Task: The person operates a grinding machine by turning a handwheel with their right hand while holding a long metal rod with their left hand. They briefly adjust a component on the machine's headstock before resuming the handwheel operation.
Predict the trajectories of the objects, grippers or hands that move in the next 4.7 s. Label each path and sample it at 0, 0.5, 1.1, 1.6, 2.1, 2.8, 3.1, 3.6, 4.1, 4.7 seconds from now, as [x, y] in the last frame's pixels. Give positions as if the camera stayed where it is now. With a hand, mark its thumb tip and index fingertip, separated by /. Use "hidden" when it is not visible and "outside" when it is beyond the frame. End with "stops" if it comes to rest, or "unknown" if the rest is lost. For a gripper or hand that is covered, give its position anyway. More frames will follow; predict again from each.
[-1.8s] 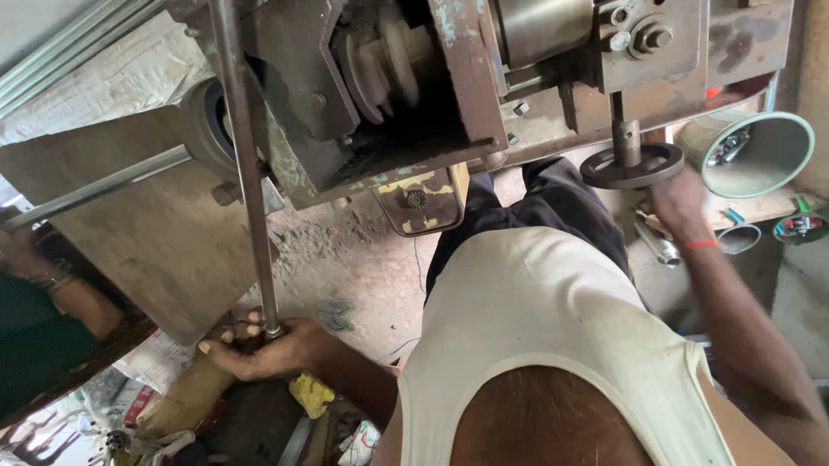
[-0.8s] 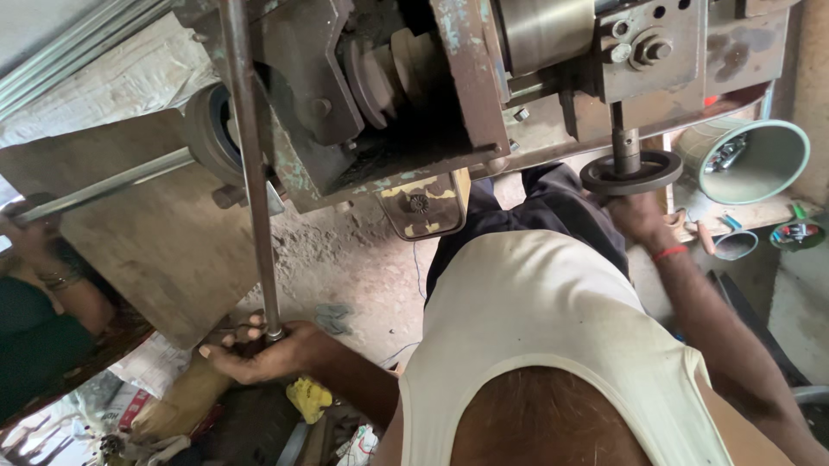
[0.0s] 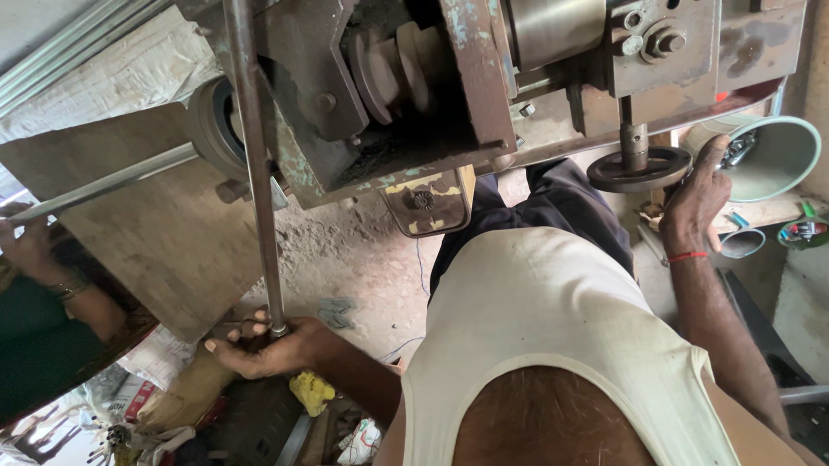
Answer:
left hand: [252, 323]/[214, 341] [258, 315]/[220, 343] [261, 310]/[223, 340] [205, 353]/[224, 338] [208, 354]/[232, 335] [251, 316]/[211, 346] [257, 308]/[215, 342] [204, 352]/[231, 337] [257, 331]/[224, 336] [234, 350]/[214, 332]
right hand: [726, 142]/[683, 183] [619, 169]/[626, 171] [621, 184]/[616, 170] [607, 191]/[602, 183] [723, 148]/[668, 173] [579, 196]/[587, 191] [645, 206]/[632, 208] [592, 204]/[583, 198] [618, 192]/[613, 191] [733, 140]/[697, 184]

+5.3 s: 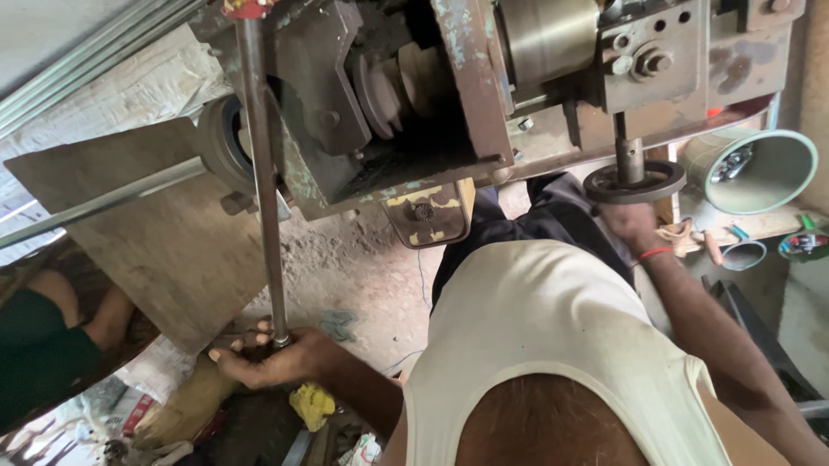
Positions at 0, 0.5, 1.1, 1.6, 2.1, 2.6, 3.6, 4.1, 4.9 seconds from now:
black handwheel: [635, 181] [629, 182] [598, 169] [590, 183] stops
long steel lever rod: [264, 179] [262, 176] [268, 172] [279, 163] [306, 180] [317, 192] [311, 176] [303, 172] [301, 171]
bunch of small cut metal rings: hidden [608, 22] [608, 22] [608, 22] outside [580, 5] outside outside [580, 2]
left hand: [258, 332]/[227, 351] [218, 350]/[229, 331] [282, 306]/[287, 301] [328, 280]/[316, 255] [347, 276]/[333, 252] [349, 270]/[339, 247] [354, 271]/[342, 250] stops
right hand: [592, 192]/[600, 187] [637, 192]/[627, 187] [620, 190]/[637, 182] [660, 44]/outside outside outside outside outside outside

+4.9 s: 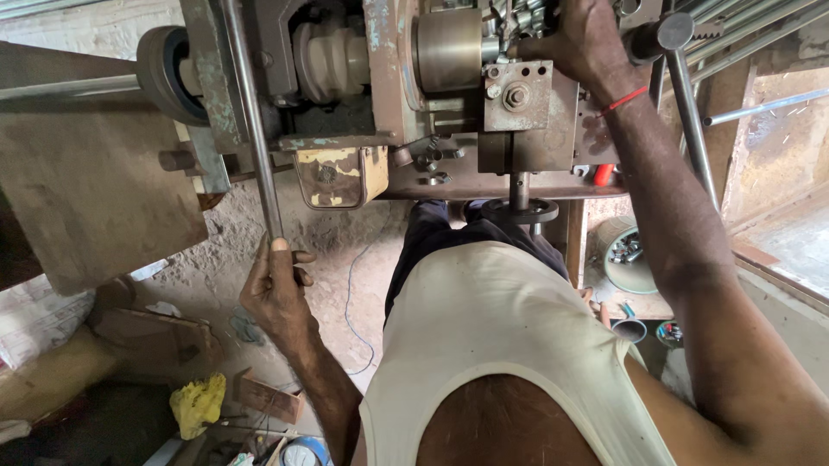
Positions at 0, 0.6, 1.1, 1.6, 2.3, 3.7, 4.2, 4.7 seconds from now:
long steel lever rod: [254, 126] [263, 131] [265, 136] [267, 140] [270, 157] [267, 135] [253, 120] [245, 110]
left hand: [280, 243]/[273, 226] [285, 241]/[286, 228] [286, 240]/[283, 224] [287, 240]/[285, 223] [286, 238]/[278, 220] [290, 245]/[293, 231] [281, 246]/[290, 236] [278, 244]/[289, 236]
right hand: [517, 50]/[541, 5] [520, 55]/[529, 10] [525, 39]/[524, 8] [523, 29]/[515, 14] [534, 4]/[524, 5] outside outside [578, 3]/[591, 6]

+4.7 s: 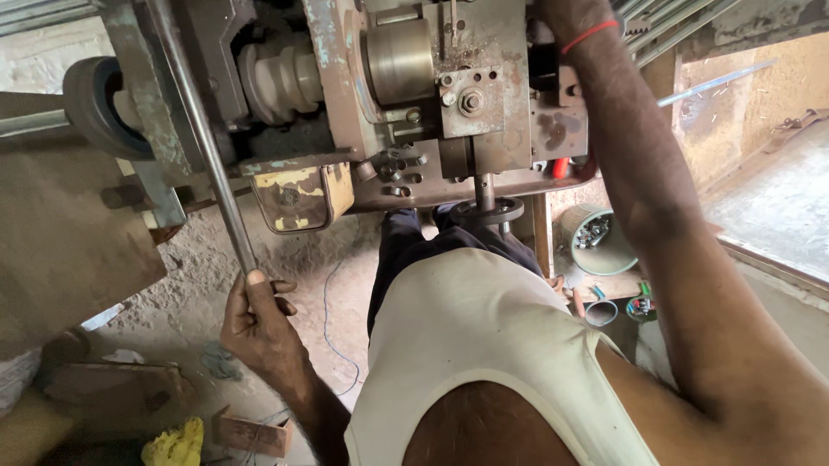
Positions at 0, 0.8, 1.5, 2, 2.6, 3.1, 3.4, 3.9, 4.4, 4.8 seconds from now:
long steel lever rod: [205, 142] [206, 141] [207, 137] [246, 154] [287, 155] [355, 102] [342, 93] [343, 70] [376, 87] [387, 78]
left hand: [254, 275]/[265, 265] [255, 272]/[268, 267] [255, 273]/[266, 266] [291, 262]/[287, 254] [309, 265]/[310, 246] [334, 283]/[326, 242] [337, 281]/[312, 230] [351, 271]/[330, 213] [381, 301]/[410, 225] [384, 303]/[439, 244]
right hand: [526, 5]/[539, 7] [517, 25]/outside [528, 68]/[537, 63] [482, 171]/[489, 161] [435, 126]/[433, 109] [494, 90]/[497, 75] [490, 80]/[492, 66] [466, 114]/[455, 92] [453, 259]/[469, 226] [391, 308]/[422, 267]

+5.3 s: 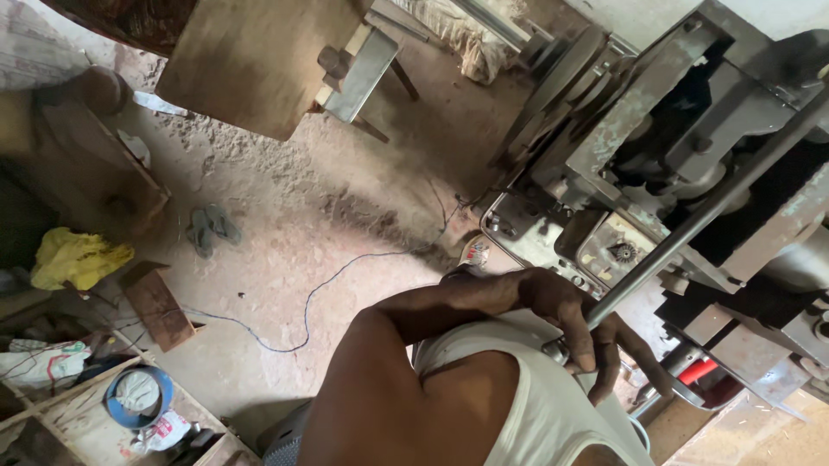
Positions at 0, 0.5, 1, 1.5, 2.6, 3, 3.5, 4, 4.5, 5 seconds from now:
black handwheel: hidden hidden hidden [617, 323] [567, 336] [565, 333] [560, 340] [559, 348] [566, 344] [566, 344]
long steel lever rod: [697, 223] [688, 213] [614, 206] [551, 179] [502, 129] [554, 141] [519, 74] [519, 57] [518, 49] [525, 45]
left hand: [583, 367]/[652, 376] [585, 358]/[653, 364] [569, 354]/[640, 342] [561, 305]/[558, 272] [407, 196]/[380, 180] [471, 226]/[472, 199] [369, 105]/[393, 94] [361, 59]/[382, 69] [362, 55]/[379, 65] [377, 49]/[387, 65]
right hand: [581, 372]/[656, 387] [557, 250]/[605, 223] [621, 340]/[649, 328] [590, 319]/[582, 313] [557, 321]/[556, 314] [554, 318]/[554, 311] [550, 322]/[553, 316] [551, 320]/[552, 325] [544, 308]/[539, 315] [557, 336]/[550, 334]

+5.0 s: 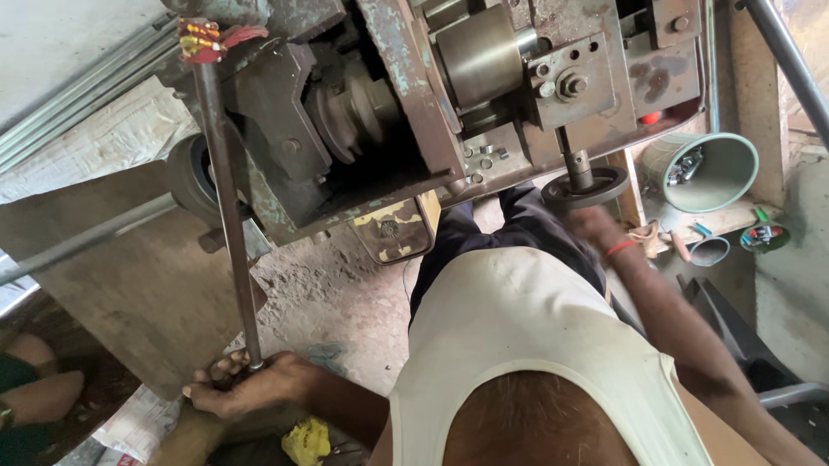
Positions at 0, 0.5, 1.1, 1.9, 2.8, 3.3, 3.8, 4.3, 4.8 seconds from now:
left hand: [183, 392]/[202, 374] [187, 391]/[205, 376] [188, 391]/[204, 373] [186, 395]/[203, 374] [187, 411]/[202, 386] [228, 404]/[200, 411] [181, 397]/[202, 383] [189, 399]/[205, 380] [188, 396]/[208, 381]
right hand: [561, 209]/[559, 209] [583, 218]/[574, 212] [635, 182]/[603, 193] [656, 171]/[622, 207] [600, 203]/[599, 211] [581, 209]/[580, 196] [575, 206]/[575, 195] [649, 169]/[610, 197] [651, 163]/[621, 204]

